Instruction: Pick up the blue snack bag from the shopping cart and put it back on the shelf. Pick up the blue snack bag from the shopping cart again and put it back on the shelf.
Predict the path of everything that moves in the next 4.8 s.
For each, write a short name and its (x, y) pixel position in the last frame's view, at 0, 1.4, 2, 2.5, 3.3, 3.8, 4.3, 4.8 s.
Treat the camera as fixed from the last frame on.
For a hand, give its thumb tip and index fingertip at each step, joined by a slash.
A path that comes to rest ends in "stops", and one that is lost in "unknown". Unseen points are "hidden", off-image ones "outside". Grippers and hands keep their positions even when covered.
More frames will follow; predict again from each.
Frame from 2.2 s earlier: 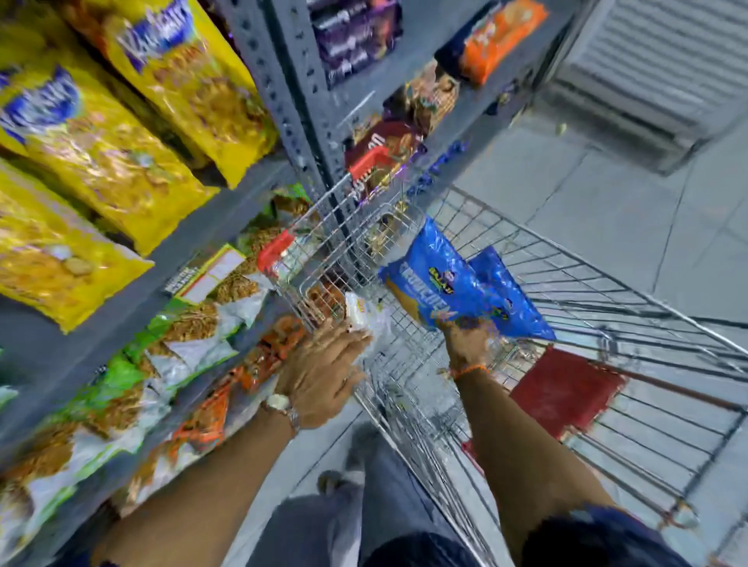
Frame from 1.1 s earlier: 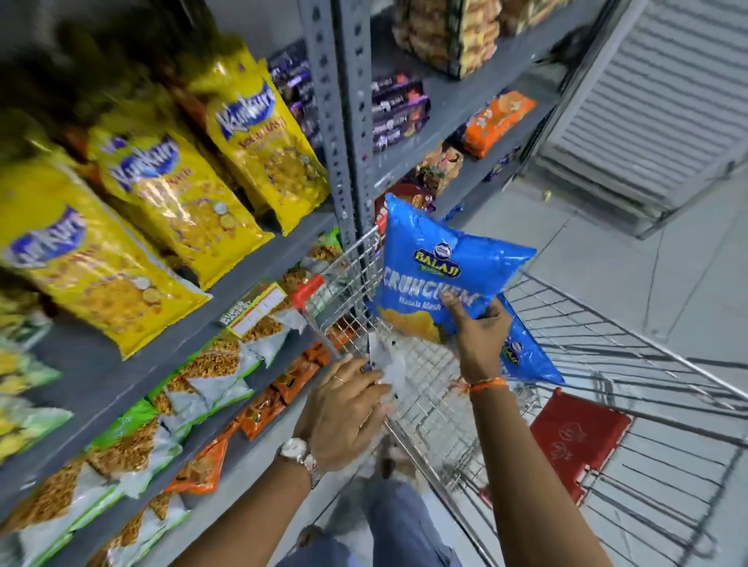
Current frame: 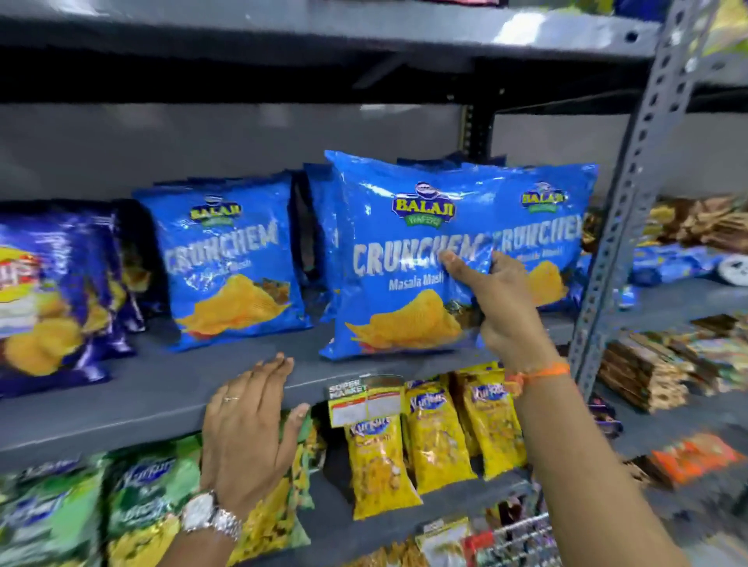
blue Balaji Crunchem snack bag: outside outside outside outside outside (547, 384) (234, 275) (175, 291)
left hand: (301, 400)/(283, 364) (523, 553)/(527, 542) outside outside outside (353, 434)/(340, 405) (163, 437)/(141, 410) (149, 455)/(125, 420)
right hand: (441, 255)/(443, 256) (645, 491)/(679, 477) outside outside outside (539, 395)/(569, 355) (255, 272)/(349, 240) (205, 289)/(279, 257)

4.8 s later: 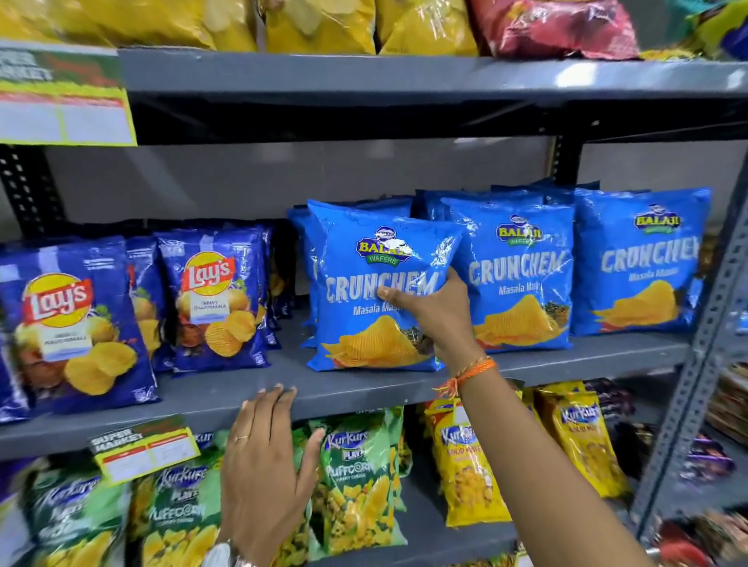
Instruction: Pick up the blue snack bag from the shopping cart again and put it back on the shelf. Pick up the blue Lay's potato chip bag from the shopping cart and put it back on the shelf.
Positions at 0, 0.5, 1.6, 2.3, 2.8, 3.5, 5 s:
dark blue Lay's chip bag: outside outside outside outside outside (476, 426) (200, 320)
left hand: (317, 427)/(288, 398) (331, 434)/(298, 398) outside outside outside (335, 530)/(339, 454) (73, 456)/(78, 416)
right hand: (375, 289)/(416, 267) (461, 324)/(495, 290) outside outside outside (495, 434)/(485, 408) (196, 351)/(244, 310)

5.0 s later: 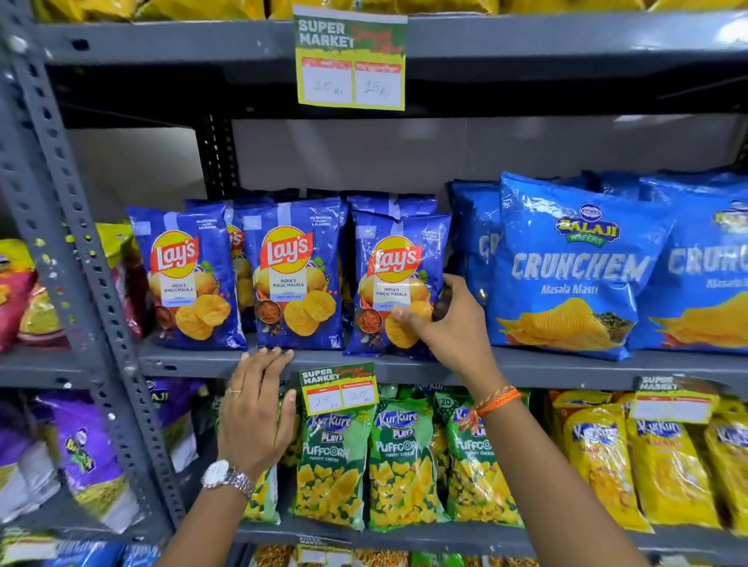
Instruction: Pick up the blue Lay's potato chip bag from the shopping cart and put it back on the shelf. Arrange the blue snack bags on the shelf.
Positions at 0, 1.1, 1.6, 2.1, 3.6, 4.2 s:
left hand: (288, 384)/(285, 353) (289, 389)/(288, 354) (425, 399)/(419, 353) (491, 412)/(480, 363) (517, 405)/(491, 364) (546, 397)/(520, 362)
right hand: (395, 309)/(429, 278) (401, 280)/(441, 255) (608, 306)/(666, 297) (598, 273)/(593, 262) (691, 300)/outside (737, 302)/(740, 276)

